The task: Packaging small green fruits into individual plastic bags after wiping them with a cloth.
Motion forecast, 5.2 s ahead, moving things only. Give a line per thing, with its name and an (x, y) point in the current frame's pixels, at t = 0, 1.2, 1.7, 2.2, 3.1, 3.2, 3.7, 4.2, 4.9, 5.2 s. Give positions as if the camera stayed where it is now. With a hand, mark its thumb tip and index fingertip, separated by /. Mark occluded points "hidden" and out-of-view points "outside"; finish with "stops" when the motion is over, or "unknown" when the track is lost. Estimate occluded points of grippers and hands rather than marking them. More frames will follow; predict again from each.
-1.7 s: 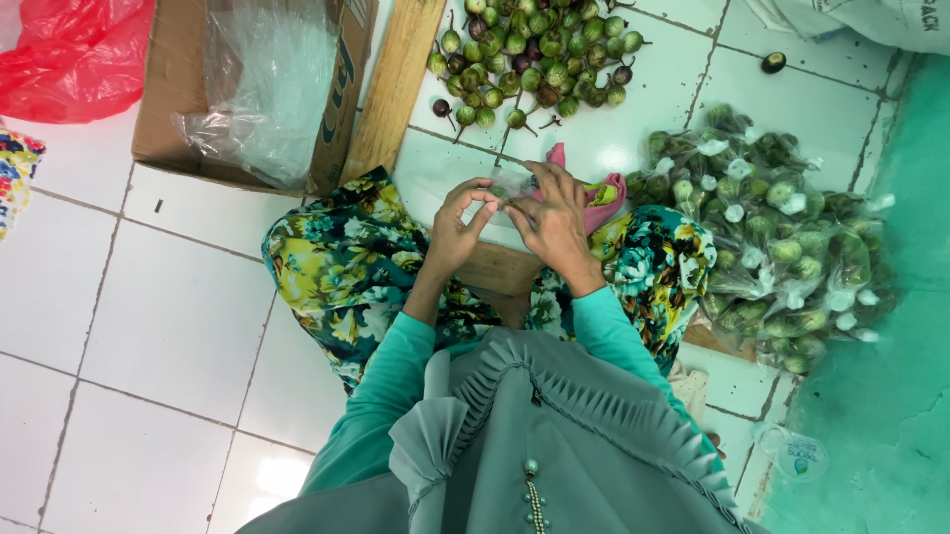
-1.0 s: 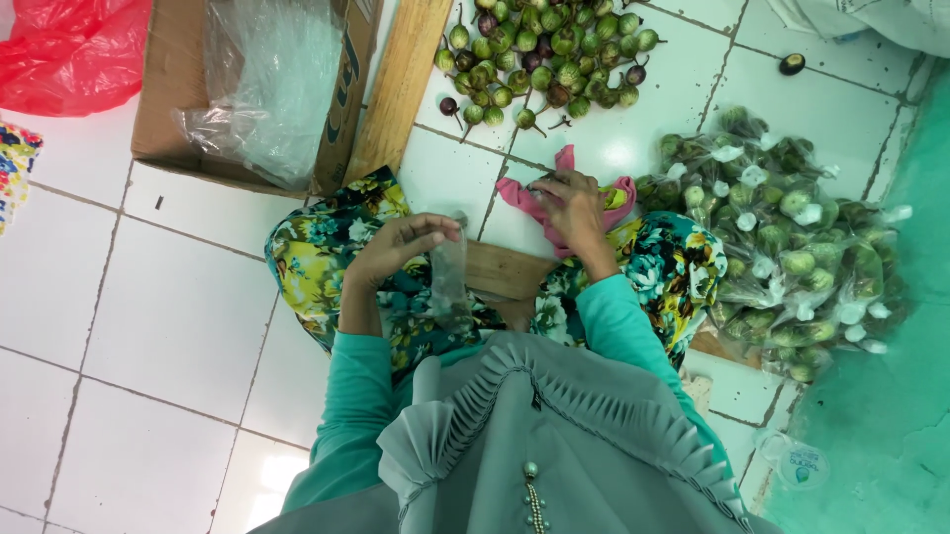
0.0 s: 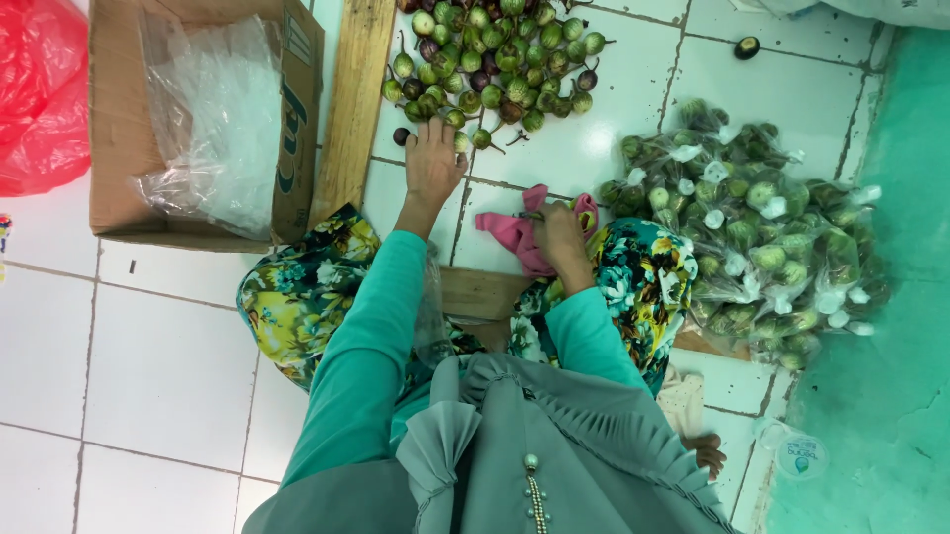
pink cloth: (530, 231) (501, 216) (529, 224) (497, 239) (507, 233) (495, 243) (521, 234) (526, 227) stops
small round green fruit: (460, 142) hidden (467, 198) (487, 216) (482, 220) (481, 220) (473, 218) (472, 239) (487, 288) (422, 296)
left hand: (460, 157)/(449, 133) (495, 214)/(496, 205) (467, 191)/(467, 197) (489, 200)/(485, 210) (481, 198)/(488, 216) (490, 210)/(492, 219) (466, 199)/(477, 217) (453, 215)/(457, 233) (429, 306)/(421, 279) (404, 291)/(404, 261)
right hand: (537, 217)/(535, 217) (500, 224)/(492, 193) (537, 206)/(536, 186) (501, 211)/(509, 207) (496, 224)/(511, 188) (481, 227)/(495, 215) (523, 227)/(537, 203) (483, 233)/(479, 221) (500, 267)/(492, 262) (431, 289)/(426, 284)

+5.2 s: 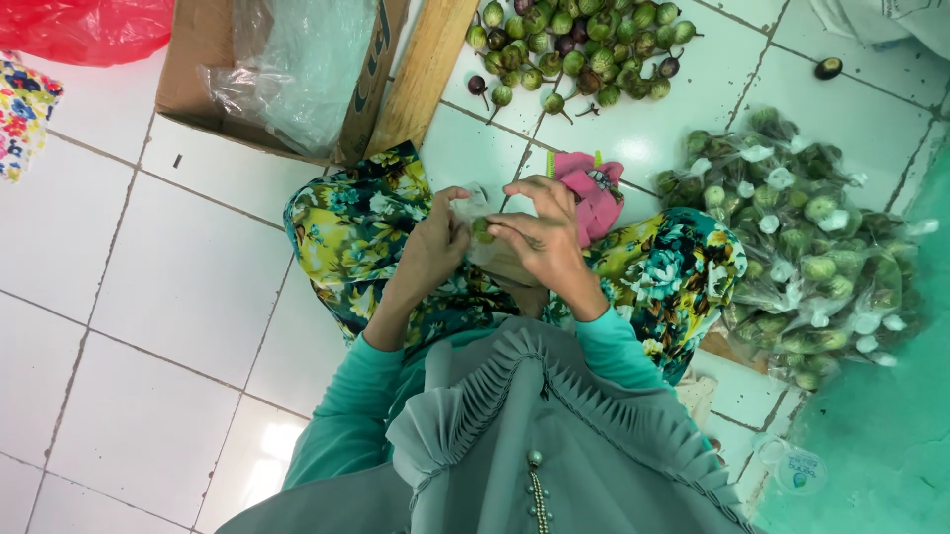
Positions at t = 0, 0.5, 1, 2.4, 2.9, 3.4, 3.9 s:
small clear plastic bag: (477, 223) (417, 190) (446, 195) hidden (482, 220) stops
pink cloth: (589, 194) (589, 194) (590, 200) (568, 188) (589, 175) (586, 192) (581, 210)
small round green fruit: (484, 230) (415, 187) hidden hidden hidden hidden hidden
left hand: (458, 228)/(466, 197) (409, 198)/(408, 169) (424, 190)/(417, 169) (549, 69)/(559, 52) (512, 107)/(516, 82) (566, 179)/(566, 149) (569, 193)/(568, 149)
right hand: (493, 224)/(491, 218) (429, 181)/(424, 182) (540, 178)/(534, 171) (584, 186)/(579, 154) (610, 159)/(608, 137) (573, 167)/(576, 148) (583, 176)/(586, 158)

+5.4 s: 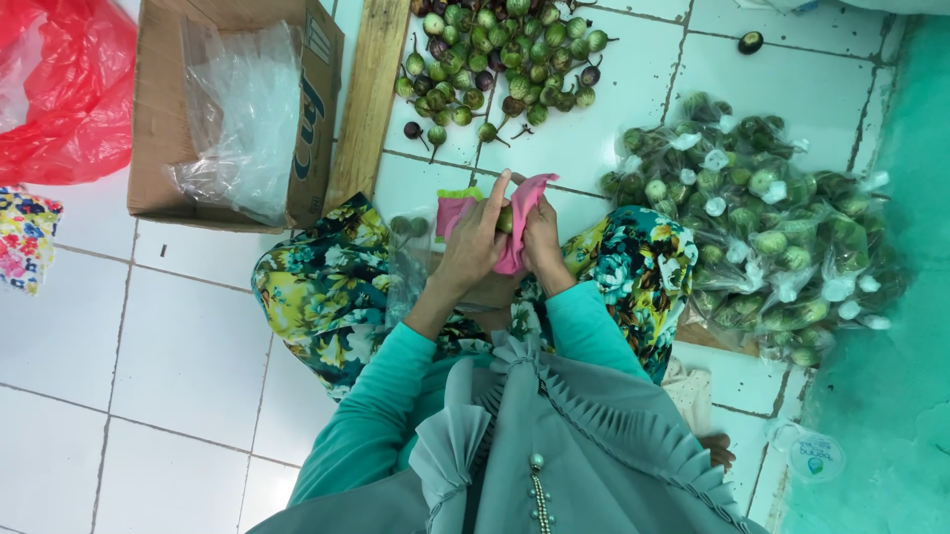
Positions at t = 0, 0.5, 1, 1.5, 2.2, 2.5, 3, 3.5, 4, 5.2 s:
small clear plastic bag: (407, 267) (407, 267) (407, 267) (407, 267) (407, 267) (407, 267) (407, 267) (407, 267) (407, 267) (339, 254)
pink cloth: (509, 220) (508, 224) (495, 231) (504, 233) (498, 237) (500, 239) (504, 229) (500, 231) (509, 226) (509, 226)
small round green fruit: (505, 220) (499, 216) (494, 213) (489, 210) (486, 221) (490, 224) (493, 212) (450, 192) (461, 215) (390, 234)
left hand: (504, 229)/(506, 177) (500, 239)/(502, 181) (494, 235)/(481, 163) (503, 230)/(495, 196) (496, 243)/(495, 171) (501, 243)/(493, 178) (511, 232)/(500, 190) (459, 196)/(455, 182) (443, 222)/(434, 199) (372, 232)/(365, 200)
right hand: (524, 193)/(509, 193) (512, 198)/(506, 180) (488, 207)/(496, 209) (500, 199)/(499, 184) (491, 213)/(489, 201) (496, 197)/(496, 225) (515, 182)/(484, 186) (526, 196)/(532, 199) (481, 213)/(476, 204) (388, 230)/(392, 222)

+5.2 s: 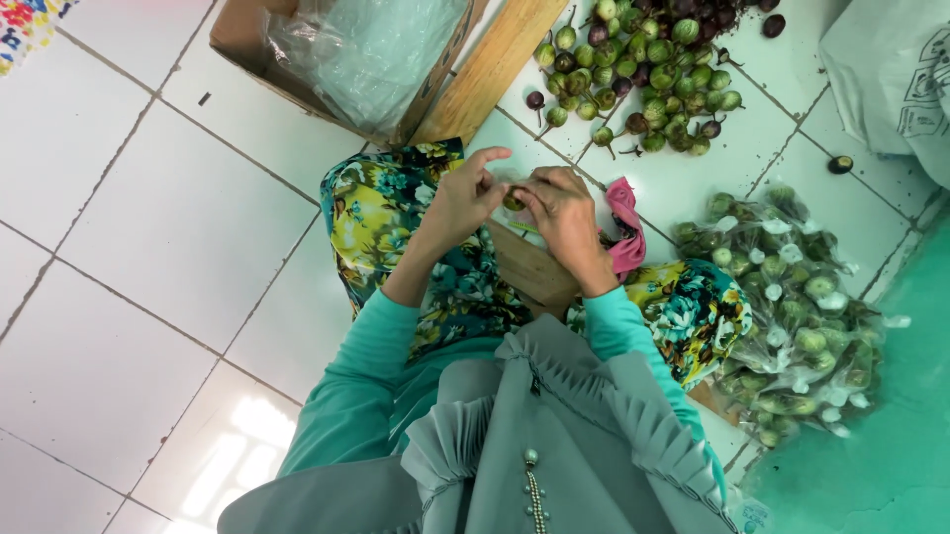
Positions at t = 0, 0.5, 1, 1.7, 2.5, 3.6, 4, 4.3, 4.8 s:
small clear plastic bag: (502, 205) (469, 161) (483, 153) (523, 132) (504, 136) (540, 136) (546, 136) (545, 140) (525, 187)
left hand: (500, 189)/(508, 155) (515, 121)/(518, 95) (507, 125)/(508, 99) (533, 190)/(523, 144) (536, 211)/(533, 176) (534, 214)/(539, 169) (531, 209)/(533, 188) (534, 214)/(534, 195) (541, 219)/(538, 195)
right hand: (515, 194)/(521, 187) (517, 191)/(526, 157) (535, 166)/(546, 165) (557, 148)/(564, 150) (541, 138)/(552, 150) (586, 139)/(599, 147) (606, 138)/(620, 145) (593, 145)/(604, 151) (551, 191)/(547, 177)

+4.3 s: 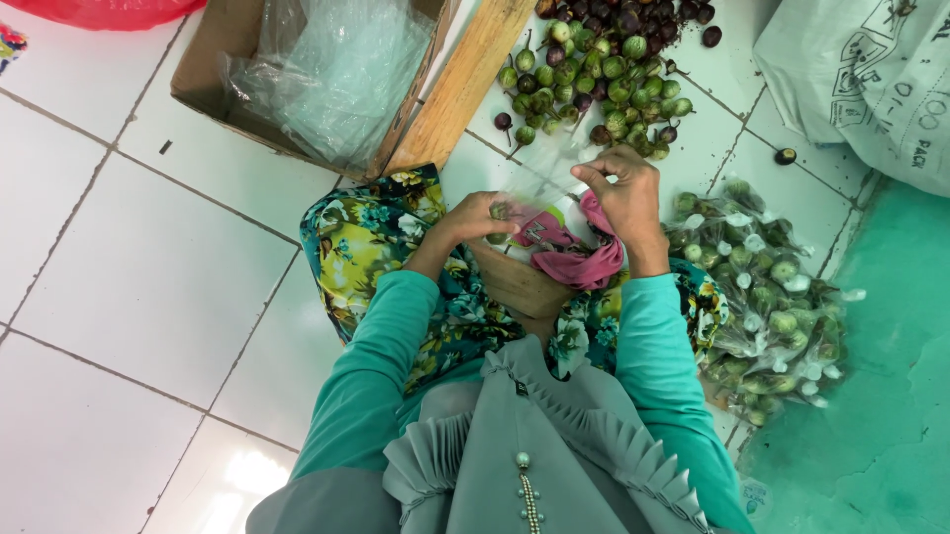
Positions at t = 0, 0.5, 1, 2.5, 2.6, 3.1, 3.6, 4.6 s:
small clear plastic bag: (540, 181) (516, 215) (552, 231) (576, 286) (578, 289) (585, 293) (583, 294) (565, 257)
left hand: (518, 235)/(514, 216) (524, 239)/(517, 216) (539, 265)/(542, 271) (580, 319)/(556, 341) (580, 313)/(558, 342) (562, 312)/(541, 335) (555, 322)/(532, 335) (576, 281)/(551, 314)
right hand: (570, 168)/(581, 173) (535, 215)/(531, 202) (566, 228)/(566, 212) (586, 254)/(594, 252) (600, 251)/(607, 248) (638, 241)/(635, 234) (632, 243)/(630, 236) (576, 255)/(572, 249)

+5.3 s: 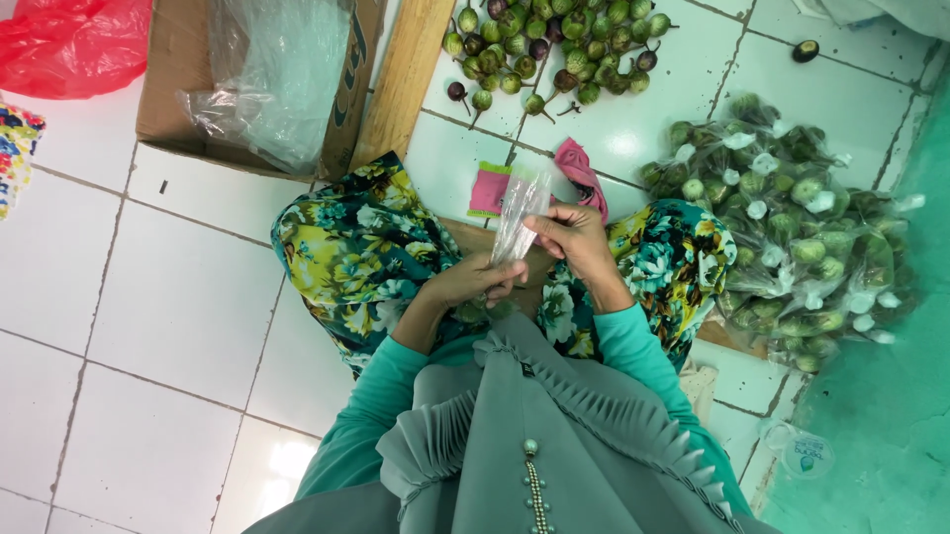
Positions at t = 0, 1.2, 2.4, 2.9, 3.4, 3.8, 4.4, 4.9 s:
small clear plastic bag: (515, 230) (528, 238) (521, 257) (521, 253) (502, 275) (525, 256) (515, 268) (513, 248)
left hand: (527, 260)/(513, 292) (521, 251)/(509, 281) (516, 263)/(506, 288) (508, 259)/(499, 287) (513, 270)/(505, 286) (517, 258)/(508, 279) (519, 246)/(503, 276) (521, 252)/(527, 211)
right hand: (530, 218)/(535, 225) (523, 224)/(530, 221) (532, 253)/(525, 232) (559, 225)/(555, 221) (519, 263)/(500, 245) (559, 247)/(554, 234) (532, 271)/(542, 271) (516, 225)/(512, 224)

